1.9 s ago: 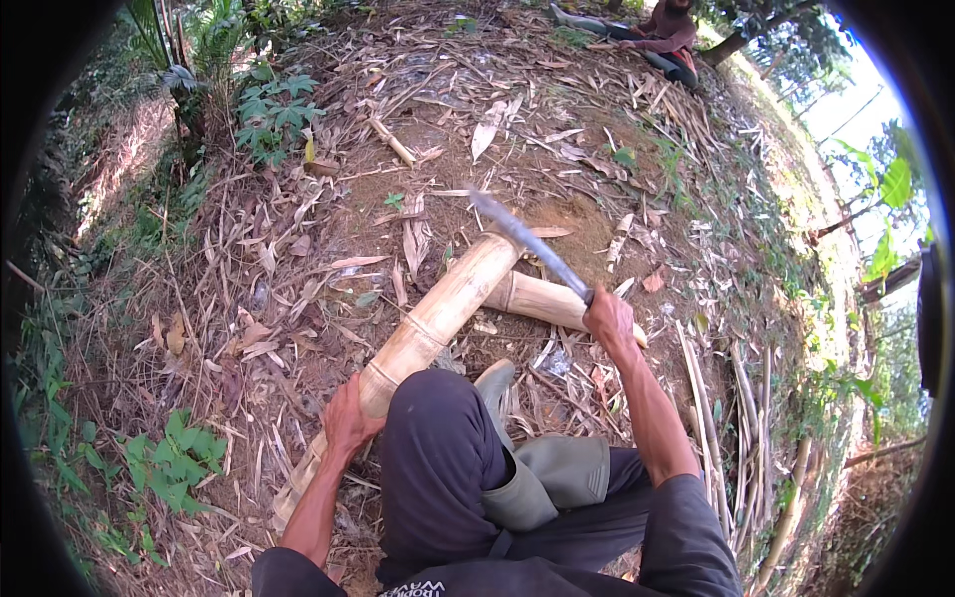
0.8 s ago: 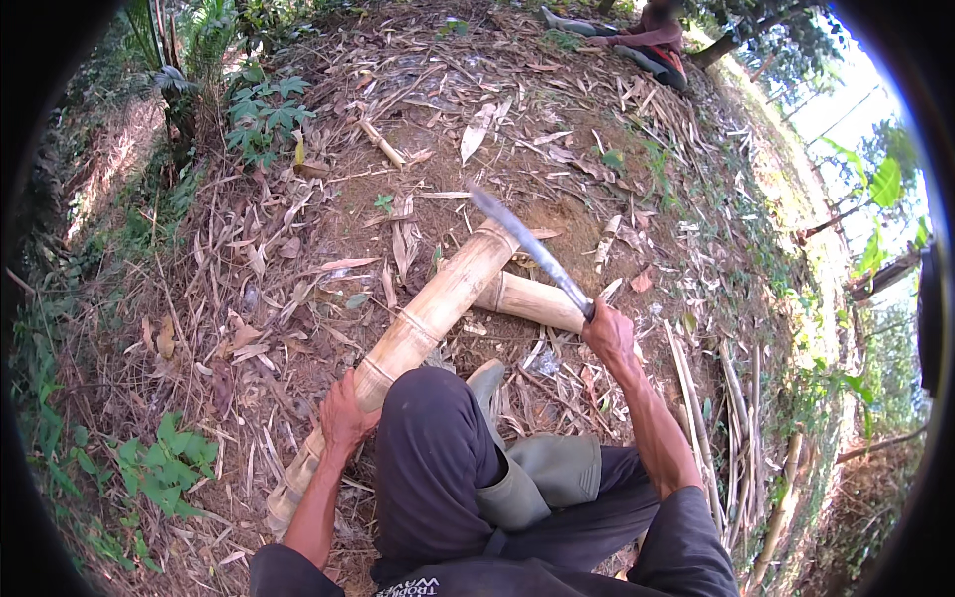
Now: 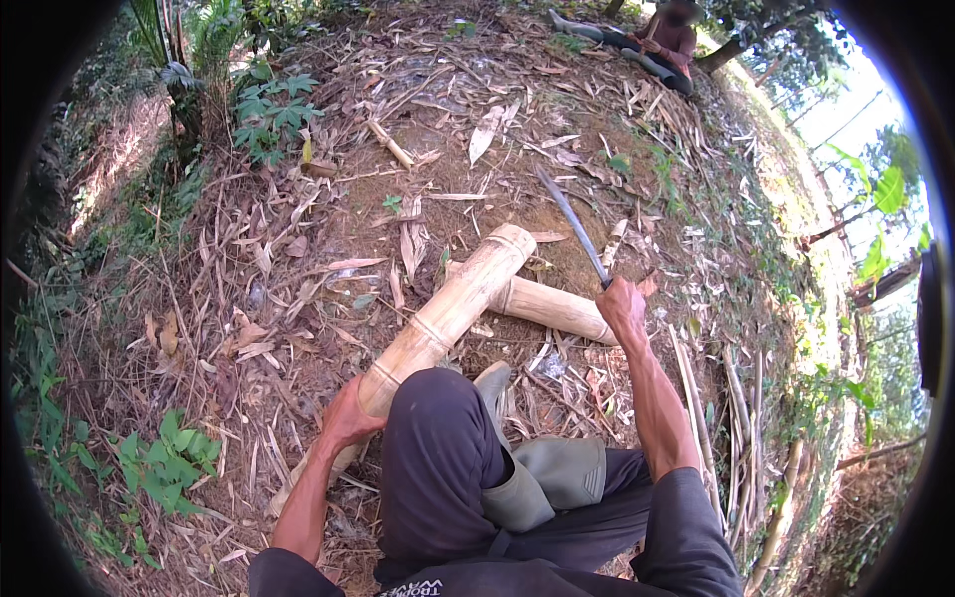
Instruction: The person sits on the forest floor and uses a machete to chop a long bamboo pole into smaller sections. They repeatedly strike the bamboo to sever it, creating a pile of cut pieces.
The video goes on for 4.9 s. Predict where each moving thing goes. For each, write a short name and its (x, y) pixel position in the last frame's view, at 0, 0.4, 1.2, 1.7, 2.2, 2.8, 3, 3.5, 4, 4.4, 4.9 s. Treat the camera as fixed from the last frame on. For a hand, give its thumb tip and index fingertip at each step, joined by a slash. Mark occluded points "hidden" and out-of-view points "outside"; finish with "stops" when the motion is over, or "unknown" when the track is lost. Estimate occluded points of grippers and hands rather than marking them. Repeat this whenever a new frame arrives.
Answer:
machete: (586, 245) (541, 266) (504, 310) (537, 265) (541, 254) (558, 238) (483, 319) (482, 312) (501, 288) (488, 321) (486, 329)
long bamboo pole: (400, 363) (397, 357) (392, 361) (398, 363) (382, 362) (374, 370) (369, 366) (367, 371) (377, 370) stops
left hand: (394, 420)/(363, 378) (389, 415)/(351, 369) (384, 419)/(347, 371) (396, 412)/(355, 373) (383, 410)/(340, 374) (367, 417)/(331, 369) (368, 418)/(330, 368) (365, 420)/(329, 378) (373, 418)/(337, 379) (361, 411)/(343, 378) (386, 422)/(348, 376)
right hand: (604, 295)/(607, 297) (585, 305)/(589, 305) (567, 320)/(572, 321) (586, 309)/(591, 307) (581, 304)/(586, 306) (584, 291)/(589, 292) (559, 316)/(563, 313) (555, 316)/(560, 314) (564, 313)/(567, 311) (562, 324)/(566, 321) (560, 328)/(563, 325)

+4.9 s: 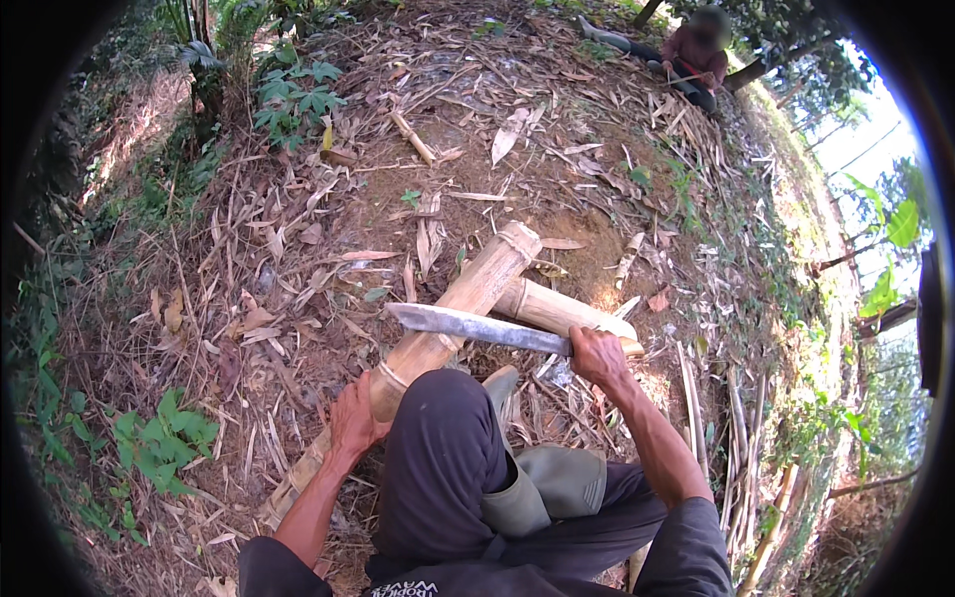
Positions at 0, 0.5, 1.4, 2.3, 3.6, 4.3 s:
machete: (507, 334) (533, 288) (517, 322) (550, 280) (719, 291) (768, 391)
long bamboo pole: (400, 369) (394, 372) (405, 368) (412, 363) (508, 363) (601, 392)
left hand: (398, 421)/(363, 371) (398, 419)/(359, 370) (407, 421)/(368, 373) (410, 412)/(373, 371) (469, 424)/(456, 391) (583, 441)/(577, 408)
right hand: (581, 340)/(584, 337) (592, 319)/(596, 320) (586, 344)/(588, 341) (602, 327)/(607, 326) (714, 335)/(712, 337) (754, 417)/(752, 417)

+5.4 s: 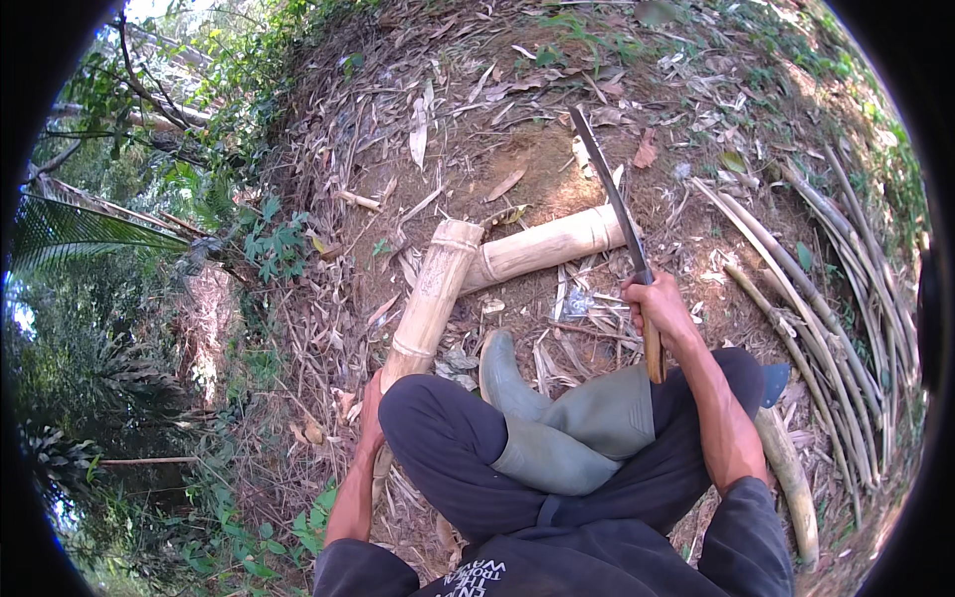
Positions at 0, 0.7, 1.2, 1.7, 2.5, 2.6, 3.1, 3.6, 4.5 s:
machete: (622, 218) (468, 256) (417, 282) (395, 280) (421, 251) (434, 212) (500, 183) (462, 202) (439, 208)
long bamboo pole: (404, 366) (366, 372) (326, 381) (337, 362) (347, 352) (349, 349) (359, 340) (350, 341) (350, 340)
short bamboo log: (534, 248) (534, 248) (534, 248) (534, 248) (534, 248) (534, 248) (502, 255) (466, 265) (454, 263)
left hand: (402, 397)/(382, 368) (369, 392)/(343, 376) (346, 374)/(330, 342) (356, 367)/(330, 340) (366, 357)/(342, 326) (368, 354)/(344, 324) (370, 346)/(349, 318) (367, 346)/(339, 317) (369, 344)/(340, 316)
right hand: (629, 294)/(627, 291) (499, 326)/(507, 310) (439, 350)/(448, 334) (421, 329)/(428, 317) (446, 279)/(451, 272) (463, 247)/(469, 237) (509, 227)/(527, 220) (464, 246)/(487, 239) (452, 251)/(469, 247)

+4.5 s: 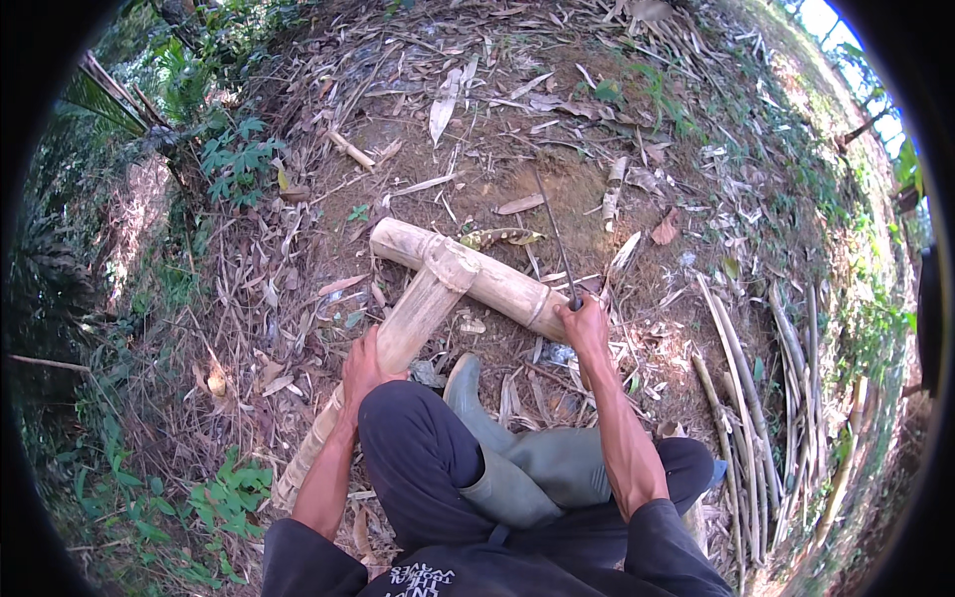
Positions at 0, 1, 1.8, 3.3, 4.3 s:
machete: (560, 246) (489, 295) (479, 285) (383, 287) (373, 266)
long bamboo pole: (379, 363) (365, 373) (357, 354) (324, 378) (313, 377)
short bamboo log: (480, 278) (457, 274) stops
left hand: (406, 376)/(373, 325) (396, 383)/(364, 331) (374, 370)/(363, 313) (351, 380)/(330, 332) (346, 382)/(324, 332)
right hand: (560, 306)/(574, 306) (514, 368)/(531, 355) (507, 356)/(523, 341) (434, 355)/(447, 344) (433, 350)/(447, 334)

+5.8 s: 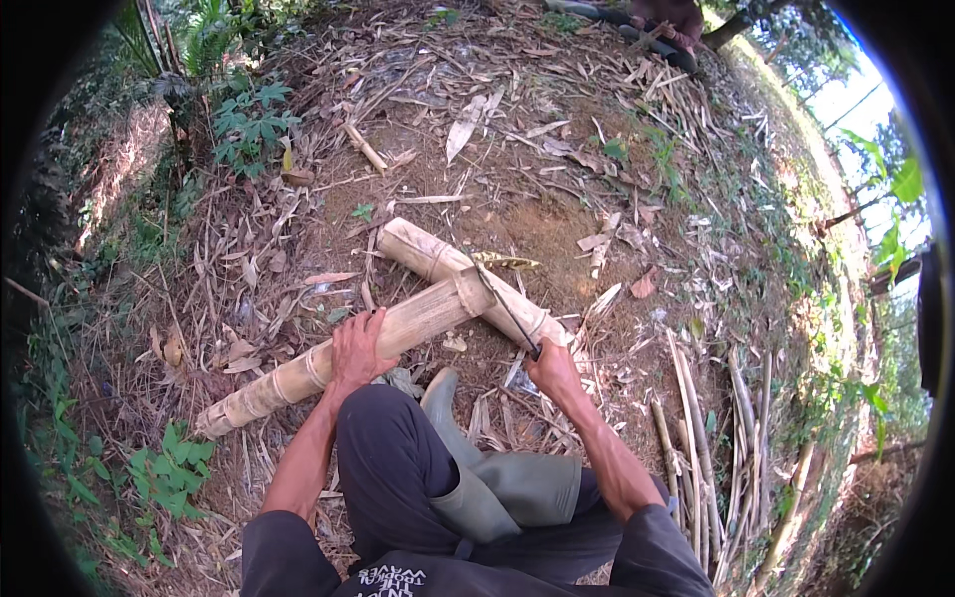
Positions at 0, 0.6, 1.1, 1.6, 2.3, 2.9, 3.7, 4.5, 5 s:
machete: (501, 303) (514, 311) (513, 311) (511, 322) (507, 336) (490, 304) (451, 290) (479, 303) (494, 311)
long bamboo pole: (351, 352) (343, 373) (334, 389) (334, 389) (334, 389) (334, 389) (315, 373) (309, 364) (323, 367)
left hand: (393, 359)/(381, 306) (396, 384)/(381, 318) (293, 159)/(529, 151) (70, 399)/(873, 351) (103, 435)/(701, 453) (370, 260)/(381, 208) (369, 379)/(354, 324) (372, 372)/(356, 316) (386, 370)/(368, 315)
right hand: (531, 356)/(539, 349) (541, 373)/(553, 365) (538, 368)/(546, 355) (522, 370)/(528, 362) (516, 368)/(521, 363) (523, 381)/(531, 378) (478, 370)/(492, 363) (515, 363)/(523, 357) (520, 367)/(531, 359)

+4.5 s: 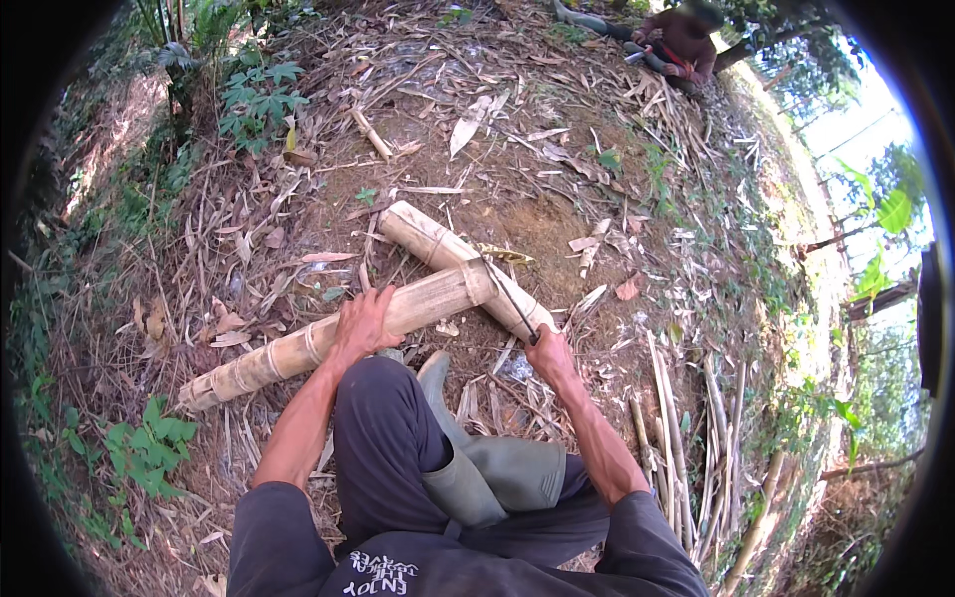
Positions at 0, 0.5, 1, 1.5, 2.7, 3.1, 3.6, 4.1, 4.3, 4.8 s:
machete: (503, 288) (515, 295) (499, 295) (496, 260) (483, 271) (478, 282) (492, 246) (483, 277) (485, 272) (672, 213)
long bamboo pole: (343, 331) (356, 335) (345, 354) (337, 332) (321, 331) (317, 329) (316, 346) (321, 336) (331, 330) (321, 327)
left hand: (400, 345)/(390, 291) (412, 344)/(402, 291) (402, 358)/(390, 300) (393, 336)/(383, 283) (384, 329)/(371, 275) (381, 335)/(371, 280) (377, 344)/(365, 291) (384, 338)/(373, 282) (387, 333)/(374, 277) (377, 329)/(365, 278)
right hand: (532, 342)/(538, 337) (536, 345)/(545, 339) (526, 357)/(532, 356) (515, 330)/(523, 324) (510, 335)/(516, 323) (510, 318)/(515, 314) (494, 320)/(498, 314) (499, 339)/(509, 342) (502, 332)/(514, 328) (506, 257)/(525, 246)

